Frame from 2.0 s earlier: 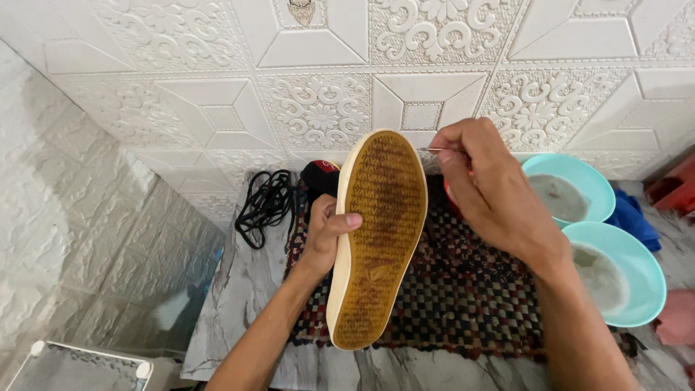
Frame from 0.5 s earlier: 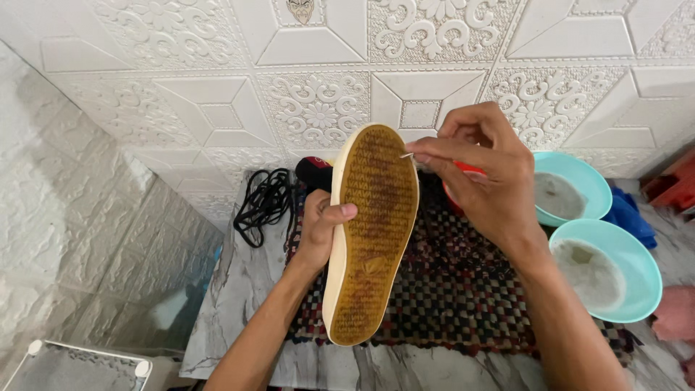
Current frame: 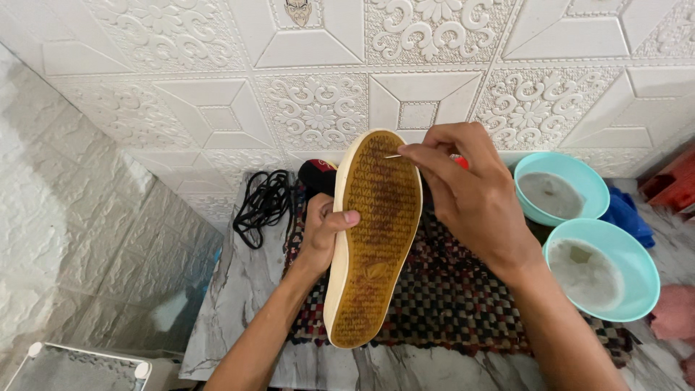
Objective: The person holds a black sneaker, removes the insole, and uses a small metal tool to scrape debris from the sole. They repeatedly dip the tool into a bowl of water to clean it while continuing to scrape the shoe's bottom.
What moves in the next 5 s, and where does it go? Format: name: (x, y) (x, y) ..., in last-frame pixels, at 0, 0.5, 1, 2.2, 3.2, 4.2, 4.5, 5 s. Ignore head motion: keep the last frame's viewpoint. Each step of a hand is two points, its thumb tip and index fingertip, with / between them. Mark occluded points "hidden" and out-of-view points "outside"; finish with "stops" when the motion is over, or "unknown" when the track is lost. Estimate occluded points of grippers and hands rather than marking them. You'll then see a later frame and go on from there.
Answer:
black sneaker with gum sole: (372, 237) (376, 236) (379, 242) (362, 228) (348, 215) (340, 210) stops
small thin metal pick: (395, 156) (395, 163) (414, 210) hidden (374, 239) (359, 248) (357, 247) (344, 289)
left hand: (360, 221)/(344, 232) (374, 222)/(351, 240) (380, 227)/(365, 238) (338, 204)/(355, 205) (324, 193)/(328, 214) (324, 190)/(304, 223) (325, 189)/(305, 223) (325, 178)/(307, 216)
right hand: (423, 163)/(407, 152) (427, 169)/(403, 163) (433, 199)/(413, 188) (414, 193)/(451, 174) (387, 252)/(369, 230) (373, 253)/(368, 248) (371, 252)/(366, 245) (358, 271)/(349, 280)

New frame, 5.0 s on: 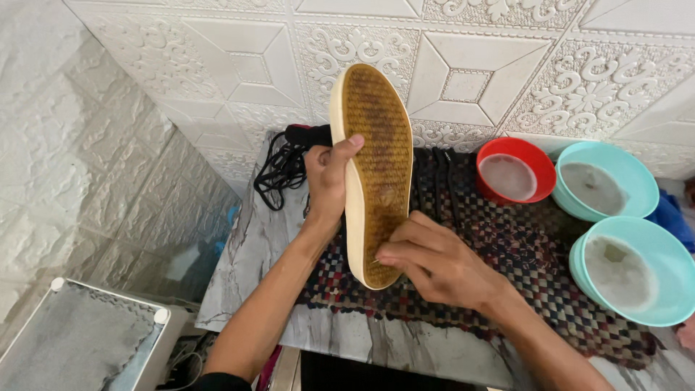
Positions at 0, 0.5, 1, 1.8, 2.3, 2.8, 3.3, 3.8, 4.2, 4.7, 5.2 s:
black sneaker with gum sole: (374, 176) (367, 173) (385, 180) (390, 184) (380, 175) (376, 177) (381, 177) (391, 186) (391, 191) (393, 192) (368, 174)
small thin metal pick: (376, 261) (416, 210) (432, 195) (426, 194) (437, 195) (421, 211) (415, 210) (405, 215) (399, 221) (426, 217) (433, 201)
left hand: (364, 142)/(340, 181) (354, 143)/(356, 148) (377, 152)/(348, 187) (384, 168)/(366, 189) (368, 153)/(345, 189) (368, 148)/(332, 181) (367, 152)/(338, 186) (382, 158)/(356, 196) (388, 165)/(359, 200) (383, 156)/(355, 194) (348, 146)/(349, 156)
right hand: (393, 245)/(381, 252) (430, 217)/(418, 205) (451, 203)/(444, 196) (440, 196)/(432, 196) (447, 206)/(441, 198) (435, 213)/(424, 210) (426, 212)/(418, 211) (424, 215)/(411, 215) (422, 219)/(403, 227) (442, 218)/(429, 212) (452, 216)/(447, 206)

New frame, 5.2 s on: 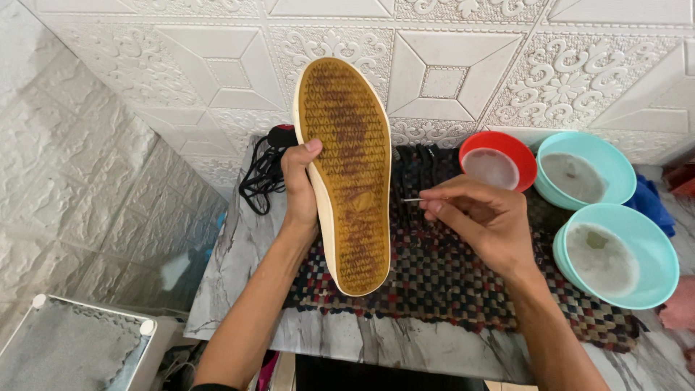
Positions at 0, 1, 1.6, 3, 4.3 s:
black sneaker with gum sole: (349, 175) (346, 175) (347, 177) (373, 192) (380, 198)
small thin metal pick: (413, 200) hidden (439, 203) (403, 205) (389, 198)
left hand: (327, 149)/(330, 158) (329, 151)/(331, 146) (331, 153)/(333, 140) (361, 160)/(339, 197) (376, 172)/(350, 207)
right hand: (432, 213)/(427, 203) (421, 215)/(425, 213) (429, 224)/(432, 196) (417, 210)/(405, 201) (412, 198)/(398, 202)

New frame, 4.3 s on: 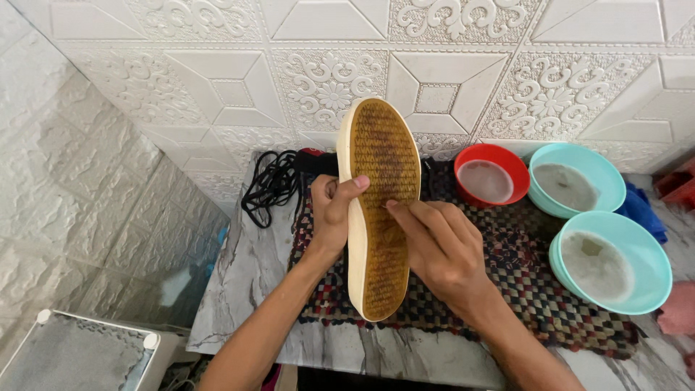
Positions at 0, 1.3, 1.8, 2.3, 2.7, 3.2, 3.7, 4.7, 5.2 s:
black sneaker with gum sole: (378, 207) (346, 189) (334, 181) (329, 180) (327, 179) (326, 178) (332, 181) (339, 183) (343, 184)
small thin metal pick: (386, 206) (408, 203) (414, 200) (423, 202) (430, 204) (421, 190) (414, 191) (392, 192) (379, 193)
left hand: (373, 183)/(349, 217) (321, 164)/(311, 185) (312, 156)/(314, 132) (307, 153)/(310, 130) (306, 150)/(304, 127) (303, 151)/(302, 129) (310, 154)/(309, 132) (319, 160)/(314, 138) (315, 166)/(315, 173)
right hand: (407, 207)/(394, 211) (407, 213)/(403, 204) (422, 203)/(409, 201) (401, 226)/(401, 213) (407, 218)/(410, 195) (432, 202)/(416, 196) (425, 202)/(416, 199) (416, 211)/(433, 240) (398, 199)/(380, 192)

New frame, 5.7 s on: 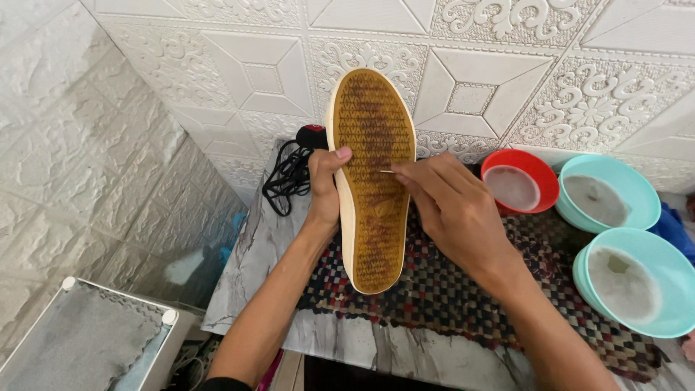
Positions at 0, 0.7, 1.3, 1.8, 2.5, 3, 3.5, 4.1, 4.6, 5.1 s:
small thin metal pick: (388, 172) (383, 172) (383, 177) (392, 167) (386, 172) (388, 168) (416, 157) (424, 157) (408, 157) (383, 166)
left hand: (359, 151)/(331, 179) (358, 151)/(332, 183) (363, 153)/(338, 187) (367, 148)/(339, 182) (363, 149)/(340, 185) (363, 150)/(342, 187) (356, 147)/(332, 180) (354, 152)/(337, 173) (341, 157)/(330, 177) (347, 156)/(359, 168)
right hand: (401, 180)/(392, 179) (403, 176)/(392, 183) (403, 173)/(385, 179) (401, 170)/(397, 166) (394, 173)/(392, 174) (396, 170)/(393, 170) (421, 164)/(410, 157) (407, 167)/(415, 168) (421, 161)/(407, 167) (397, 179)/(388, 164)

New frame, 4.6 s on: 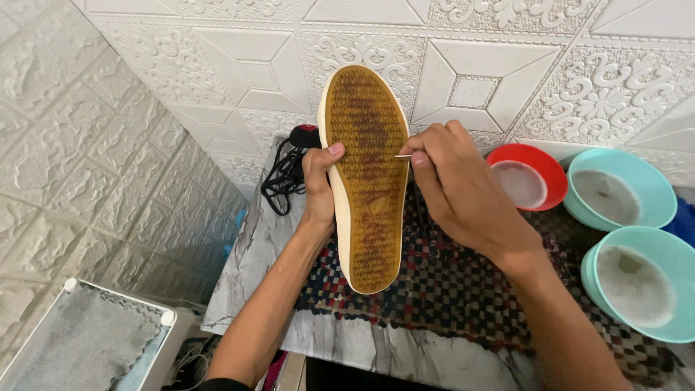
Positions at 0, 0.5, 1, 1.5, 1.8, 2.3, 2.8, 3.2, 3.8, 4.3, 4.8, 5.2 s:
small thin metal pick: (404, 156) (377, 166) (371, 166) (364, 167) (364, 167) (371, 168) (378, 168) (411, 143) (391, 155) (375, 165) (357, 178) (357, 174)
left hand: (338, 156)/(327, 176) (343, 155)/(356, 167) (342, 151)/(357, 169) (347, 152)/(352, 177) (348, 151)/(348, 179) (364, 156)/(340, 192) (354, 155)/(336, 186) (339, 152)/(337, 178) (324, 146)/(352, 136) (330, 150)/(353, 143) (330, 146)/(343, 160) (346, 141)/(334, 180)
right hand: (416, 161)/(404, 167) (392, 180)/(382, 165) (385, 175)/(384, 168) (375, 174)/(376, 167) (374, 174)/(378, 169) (384, 175)/(373, 179) (392, 169)/(384, 168) (429, 150)/(410, 147) (413, 194)/(437, 179) (387, 184)/(375, 167) (372, 187)/(369, 186) (374, 193)/(364, 188)

